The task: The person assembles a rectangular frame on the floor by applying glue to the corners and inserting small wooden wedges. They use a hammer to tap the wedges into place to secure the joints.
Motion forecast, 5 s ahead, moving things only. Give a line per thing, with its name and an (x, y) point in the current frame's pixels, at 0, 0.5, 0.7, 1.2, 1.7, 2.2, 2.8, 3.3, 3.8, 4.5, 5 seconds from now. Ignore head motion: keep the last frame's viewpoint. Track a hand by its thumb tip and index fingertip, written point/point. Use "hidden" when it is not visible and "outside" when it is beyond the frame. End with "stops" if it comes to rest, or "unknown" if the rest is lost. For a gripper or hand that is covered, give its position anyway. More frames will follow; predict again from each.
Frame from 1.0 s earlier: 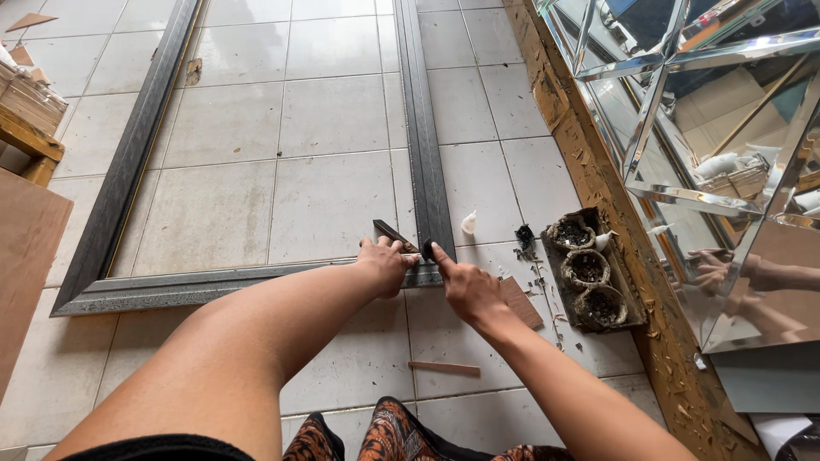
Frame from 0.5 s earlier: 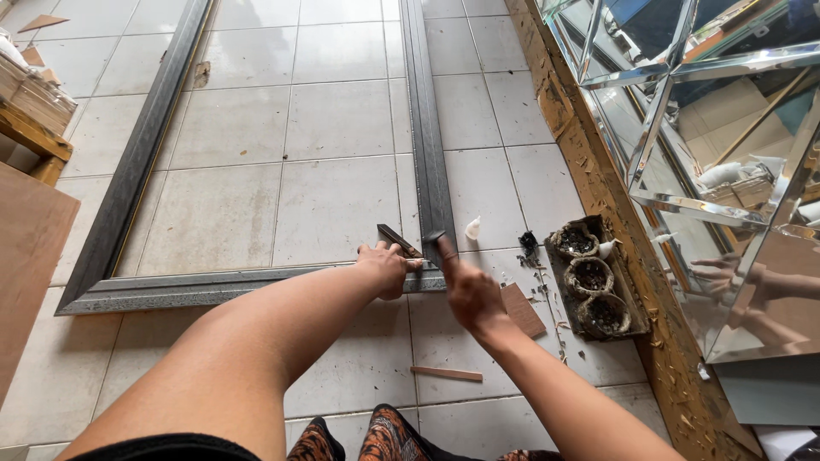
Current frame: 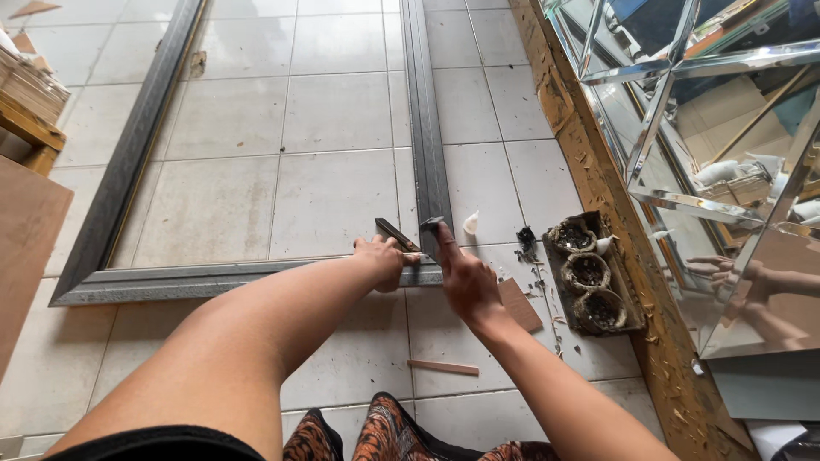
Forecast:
small hammer with wooden handle: (439, 241) (438, 244) (436, 253) (438, 248) (436, 242) (438, 247) (438, 256) (435, 250) (437, 249) (510, 287) (497, 280)
left hand: (392, 278)/(407, 265) (394, 276)/(403, 264) (394, 275)/(403, 267) (393, 274)/(400, 267) (392, 274)/(402, 267) (393, 274)/(406, 265) (393, 274)/(402, 266) (394, 274)/(402, 266) (394, 271)/(405, 264) (441, 287)/(461, 275) (429, 240)/(435, 227)
right hand: (442, 253)/(438, 223) (443, 255)/(438, 227) (445, 261)/(433, 240) (446, 256)/(436, 229) (445, 249)/(434, 223) (450, 256)/(438, 229) (449, 261)/(435, 242) (448, 256)/(436, 233) (444, 257)/(437, 237) (505, 294)/(509, 303) (473, 230)/(495, 210)

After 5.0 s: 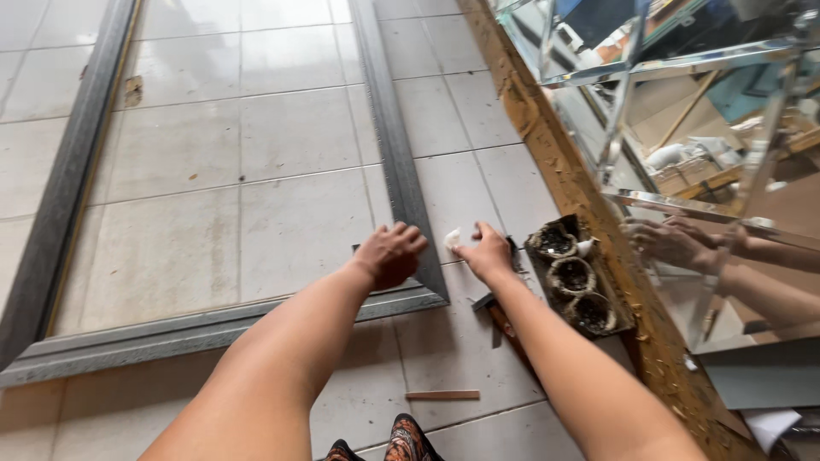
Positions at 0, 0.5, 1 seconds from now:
small white glue bottle: (452, 239) (430, 228) (403, 249)
flat dark metal blade tool: (359, 250) (382, 264) (297, 242)
left hand: (412, 262)/(417, 248) (362, 269)/(377, 254) (279, 252)/(276, 245)
right hand: (456, 247)/(475, 223) (419, 226)/(420, 218) (393, 254)/(391, 251)

